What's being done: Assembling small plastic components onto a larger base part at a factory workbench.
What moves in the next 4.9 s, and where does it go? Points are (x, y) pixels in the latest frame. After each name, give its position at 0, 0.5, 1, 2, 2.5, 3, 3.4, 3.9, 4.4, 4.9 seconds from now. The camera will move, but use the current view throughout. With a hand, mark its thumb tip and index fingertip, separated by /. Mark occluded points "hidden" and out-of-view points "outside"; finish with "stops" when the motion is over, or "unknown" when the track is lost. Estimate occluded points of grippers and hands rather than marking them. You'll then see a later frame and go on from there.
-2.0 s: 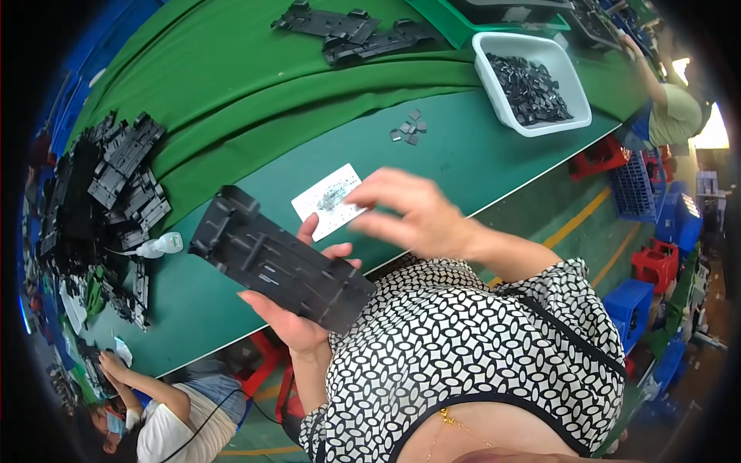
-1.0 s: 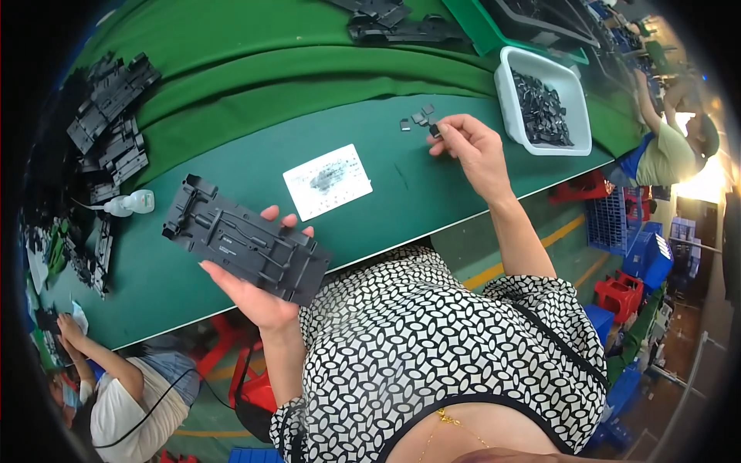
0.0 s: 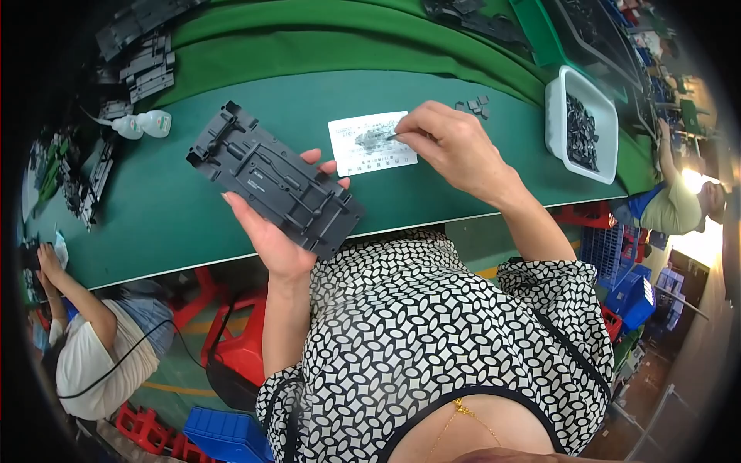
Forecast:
small black plastic tab: (390, 137) (366, 142) (381, 133) (378, 142) (391, 132) (379, 144) (381, 138) (379, 150) (380, 207) (367, 223)
left hand: (221, 197)/(285, 145) (223, 196)/(295, 145) (226, 193)/(296, 143) (226, 193)/(293, 142) (226, 193)/(294, 142) (226, 194)/(293, 142) (226, 192)/(294, 141) (224, 193)/(303, 145) (215, 202)/(289, 143) (207, 214)/(302, 150)
right hand: (409, 137)/(405, 128) (395, 142)/(379, 135) (400, 135)/(397, 129) (393, 144)/(401, 142) (406, 136)/(414, 134) (397, 144)/(405, 140) (397, 138)/(408, 135) (390, 145)/(397, 150) (405, 203)/(398, 198) (399, 227)/(388, 222)

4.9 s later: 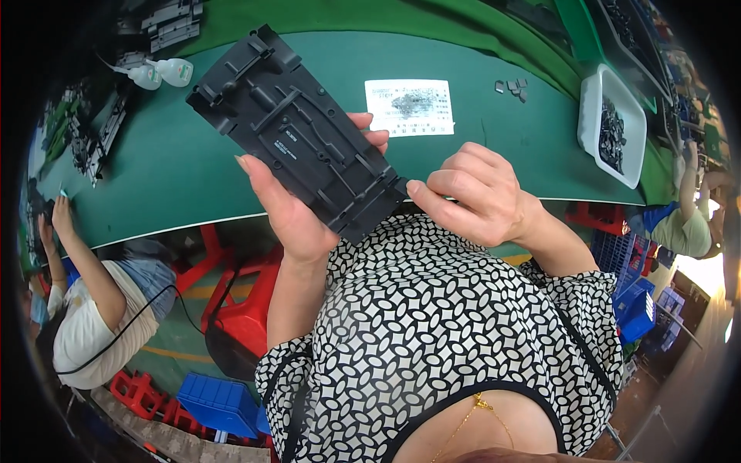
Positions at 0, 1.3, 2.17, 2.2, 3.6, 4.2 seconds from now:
black plastic toy car chassis: (296, 133) (278, 143) (286, 178) (281, 178) (280, 140) (283, 137)
small black plastic tab: (499, 86) (499, 86) (499, 86) (499, 86) (499, 86) (480, 141)
left hand: (225, 165)/(336, 106) (217, 199)/(308, 108) (220, 264)/(337, 138) (219, 266)/(337, 139) (222, 170)/(280, 105) (225, 167)/(284, 103)
right hand: (429, 197)/(420, 189) (429, 186)/(428, 177) (406, 200)/(404, 217) (403, 201)/(399, 217) (504, 89)/(507, 88) (491, 143)/(482, 131)

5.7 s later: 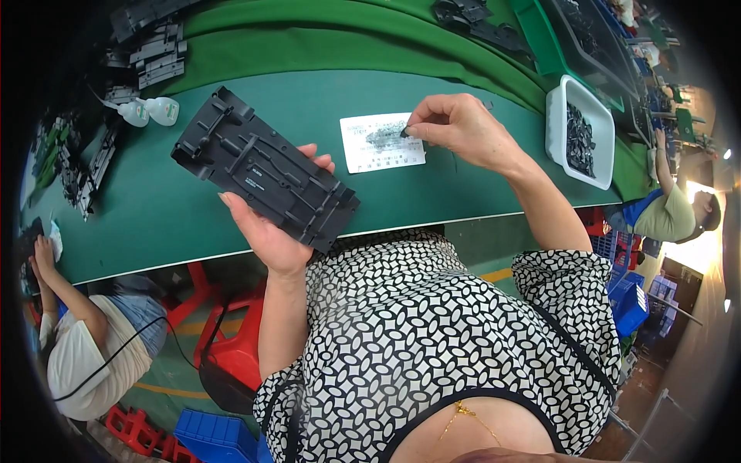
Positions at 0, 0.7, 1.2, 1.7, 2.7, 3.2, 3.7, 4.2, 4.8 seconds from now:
black plastic toy car chassis: (265, 170) (265, 170) (266, 170) (266, 170) (265, 170) (265, 170) (265, 170) (265, 171) (286, 167)
small black plastic tab: (405, 132) (400, 135) (392, 136) (393, 132) (392, 146) (391, 145) (387, 145) (397, 152) (340, 255)
right hand: (415, 130)/(417, 131) (408, 135)/(423, 137) (403, 136)/(414, 138) (403, 134)/(413, 131) (412, 147)/(410, 142) (412, 147)/(410, 141) (402, 151)/(405, 146) (408, 147)/(415, 152) (370, 246)/(361, 238)

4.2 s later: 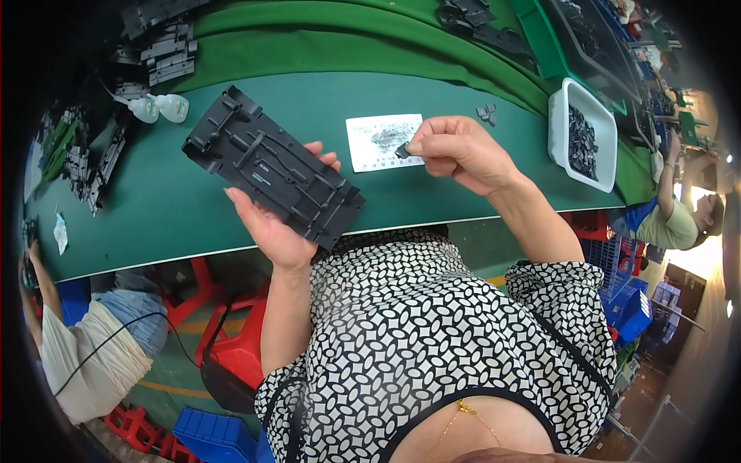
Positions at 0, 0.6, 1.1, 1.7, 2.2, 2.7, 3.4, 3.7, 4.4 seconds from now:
black plastic toy car chassis: (273, 168) (294, 164) (301, 161) (300, 155) (303, 157) (300, 154) (252, 158) (250, 159) (243, 137)
small black plastic tab: (403, 150) (352, 244) (345, 255) (345, 252) (345, 254) (341, 252) (340, 239) (340, 241) (312, 218)
left hand: (222, 194)/(285, 138) (239, 168)/(322, 130) (245, 165)/(335, 134) (248, 156)/(340, 133) (251, 156)/(339, 133) (248, 158)/(335, 130) (228, 221)/(272, 118) (236, 230)/(275, 124) (212, 181)/(260, 110)
right hand: (413, 147)/(420, 152) (375, 242)/(366, 233) (388, 254)/(364, 246) (386, 253)/(362, 245) (388, 255)/(365, 248) (382, 252)/(361, 245) (357, 237)/(359, 250) (356, 241)/(359, 254) (381, 225)/(381, 227)

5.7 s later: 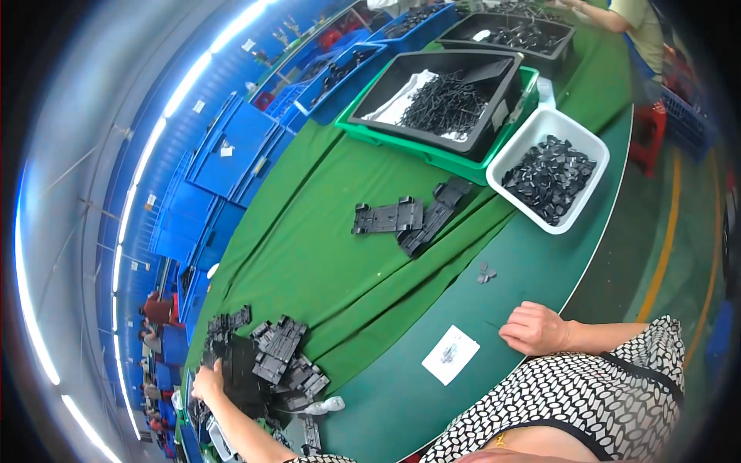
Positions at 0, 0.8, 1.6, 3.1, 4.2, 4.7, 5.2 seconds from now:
black plastic toy car chassis: (388, 216) (388, 216) (382, 218) (422, 400) (423, 403) (403, 404) (403, 408)
left hand: (217, 362)/(205, 373) (326, 273)/(315, 260) (388, 228)/(363, 227) (403, 411)/(438, 393) (393, 424)/(435, 382) (383, 423)/(405, 383) (386, 430)/(399, 392)
right hand: (508, 338)/(509, 335) (507, 333)/(509, 332) (508, 342)/(511, 339) (432, 346)/(423, 340) (415, 344)/(409, 342) (494, 306)/(489, 305) (508, 283)/(506, 279)

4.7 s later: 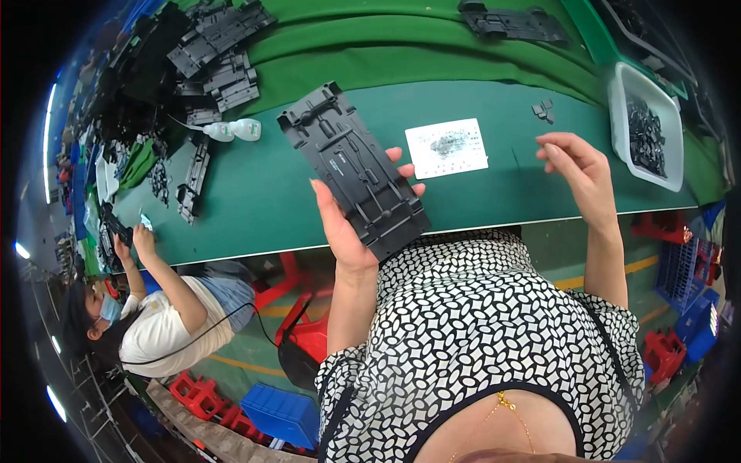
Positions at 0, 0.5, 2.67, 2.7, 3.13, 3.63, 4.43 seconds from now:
small black plastic tab: hidden hidden (485, 145) (484, 144) (452, 142) (454, 148) (455, 132)
left hand: (306, 186)/(373, 145) (302, 199)/(350, 154) (312, 188)/(359, 147) (312, 187)/(361, 147) (311, 187)/(367, 148) (312, 186)/(367, 147) unknown
right hand: (548, 151)/(538, 145) (560, 148)/(557, 142) (496, 146)/(489, 142) (495, 146)/(488, 142) (472, 147)/(464, 138) (480, 155)/(465, 148) (470, 134)/(469, 127)

